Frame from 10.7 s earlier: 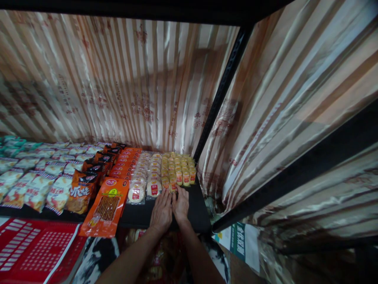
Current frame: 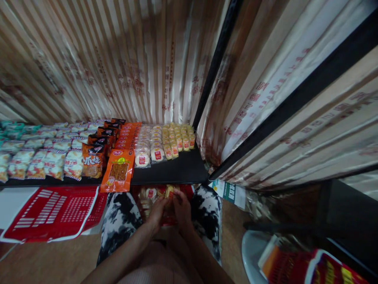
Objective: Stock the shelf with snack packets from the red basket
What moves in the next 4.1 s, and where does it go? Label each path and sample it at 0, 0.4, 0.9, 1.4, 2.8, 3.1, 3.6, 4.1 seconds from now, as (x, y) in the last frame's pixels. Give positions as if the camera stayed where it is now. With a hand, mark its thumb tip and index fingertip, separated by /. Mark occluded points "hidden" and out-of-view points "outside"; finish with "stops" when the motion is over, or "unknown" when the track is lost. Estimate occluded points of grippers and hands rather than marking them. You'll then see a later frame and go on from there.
small yellow snack packet with red label: (169, 192) (170, 192) (170, 194) (170, 194) (185, 168) (186, 162) (187, 156) (185, 150)
left hand: (170, 198)/(169, 197) (170, 195)/(170, 195) (170, 191)/(170, 196) (175, 192)/(170, 197) (178, 175)/(182, 173) (176, 173)/(182, 168) (177, 166)/(180, 157) (179, 166)/(180, 157)
right hand: (175, 196)/(173, 190) (176, 196)/(174, 189) (176, 198)/(172, 191) (177, 201)/(171, 189) (186, 175)/(186, 167) (186, 168)/(189, 163) (185, 160)/(189, 156) (184, 154)/(187, 149)

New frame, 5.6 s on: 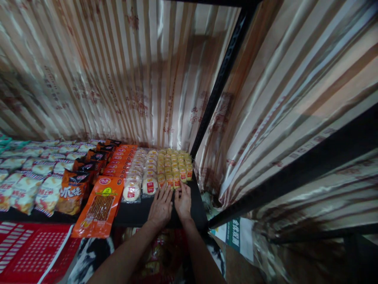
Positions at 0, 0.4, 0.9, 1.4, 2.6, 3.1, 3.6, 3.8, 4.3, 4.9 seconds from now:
left hand: (171, 203)/(174, 191) (171, 203)/(174, 192) (171, 207)/(174, 199) (165, 240)/(169, 227) unknown
right hand: (179, 190)/(179, 181) (180, 191)/(179, 182) (177, 207)/(175, 196) (168, 237)/(161, 227) unknown

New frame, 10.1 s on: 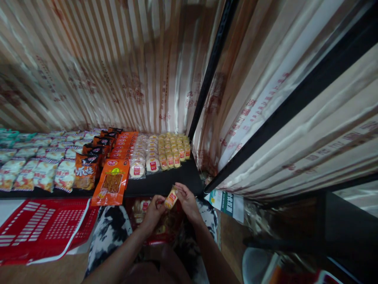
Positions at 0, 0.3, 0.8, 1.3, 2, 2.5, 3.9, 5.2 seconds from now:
small yellow snack packet with red label: (171, 199) (171, 198) (174, 195) (177, 191) (182, 177) (186, 168) (184, 160) (183, 159)
left hand: (170, 205)/(164, 201) (167, 202)/(164, 197) (168, 193)/(167, 189) (170, 186)/(172, 182) (174, 177)/(180, 170) (176, 174)/(180, 165) stops
right hand: (175, 190)/(175, 184) (177, 191)/(176, 185) (181, 194)/(176, 188) (176, 196)/(176, 186) (182, 182)/(185, 177) (185, 171)/(189, 167) (184, 163)/(186, 158) (184, 163)/(187, 157)

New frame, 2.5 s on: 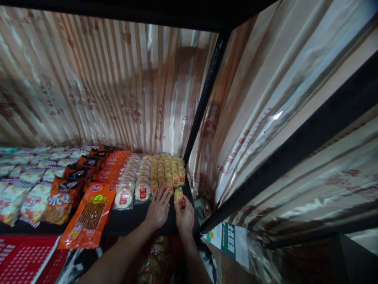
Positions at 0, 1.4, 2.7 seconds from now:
small yellow snack packet with red label: (179, 197) (177, 186) (176, 185)
right hand: (178, 201)/(182, 196) (177, 190)/(179, 184) (177, 191)/(180, 184)

